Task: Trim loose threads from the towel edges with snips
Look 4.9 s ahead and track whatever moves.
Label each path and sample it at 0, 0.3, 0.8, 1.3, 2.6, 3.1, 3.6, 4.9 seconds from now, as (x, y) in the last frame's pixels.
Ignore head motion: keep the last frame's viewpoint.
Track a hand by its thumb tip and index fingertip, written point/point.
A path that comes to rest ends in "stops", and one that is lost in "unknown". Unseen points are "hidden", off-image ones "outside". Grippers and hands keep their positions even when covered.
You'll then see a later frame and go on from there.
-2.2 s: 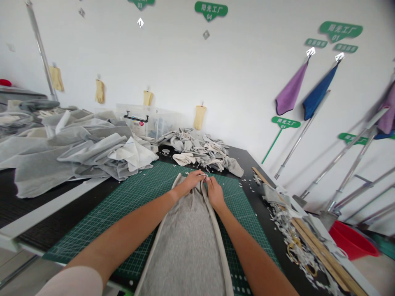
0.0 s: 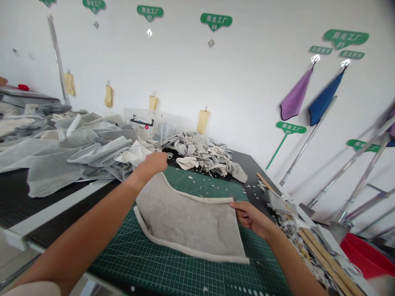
left hand: (167, 163)/(168, 163) (213, 202)/(215, 194) (221, 202)/(220, 204) (221, 201)/(221, 205) (227, 203)/(226, 199) (227, 201)/(224, 203) (225, 196)/(221, 203) (225, 196)/(226, 199)
right hand: (232, 203)/(245, 212) (228, 203)/(237, 212) (231, 207)/(230, 204) (226, 205)/(225, 204) (230, 200)/(231, 207) (230, 200)/(230, 203) (228, 201)/(229, 200) (232, 199)/(232, 210)

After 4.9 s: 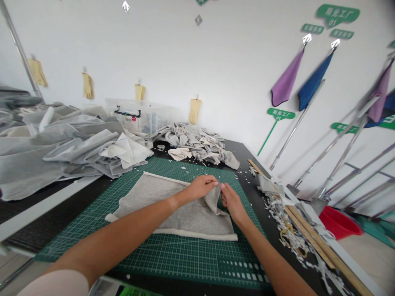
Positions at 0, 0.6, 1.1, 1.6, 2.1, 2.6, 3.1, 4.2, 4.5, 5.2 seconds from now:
grey towel with white edging: (179, 211) (179, 212) (179, 213) (179, 212) (179, 196) (172, 193) (174, 195) (183, 228) (184, 231) (184, 232)
small thread snips: hidden hidden hidden hidden (225, 193) (225, 183) (211, 179) (223, 183) stops
left hand: (217, 183)/(218, 186) (217, 184)/(218, 188) (217, 186)/(218, 190) (215, 182)/(216, 186) (206, 151)/(209, 152) (199, 118)/(203, 122) (199, 114)/(204, 118) (187, 171)/(190, 169) (211, 184)/(214, 184) (210, 177)/(210, 181)

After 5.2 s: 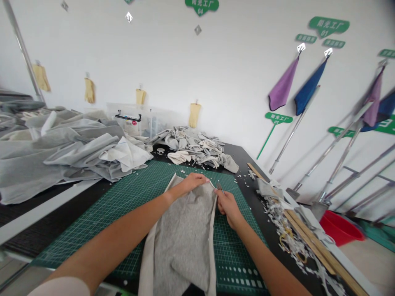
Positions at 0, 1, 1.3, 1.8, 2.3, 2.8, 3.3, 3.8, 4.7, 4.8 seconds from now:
left hand: (209, 181)/(209, 184) (212, 186)/(210, 189) (213, 185)/(212, 188) (213, 185)/(214, 188) (213, 187)/(214, 189) (214, 187)/(214, 190) (214, 187)/(214, 190) (204, 178)/(204, 180) (190, 175)/(189, 173) (191, 175)/(189, 172)
right hand: (215, 190)/(220, 198) (217, 189)/(215, 194) (217, 189)/(215, 196) (219, 189)/(218, 198) (218, 190)/(217, 198) (217, 190)/(216, 197) (218, 190)/(216, 198) (225, 188)/(220, 196) (222, 192)/(226, 193) (223, 193)/(226, 193)

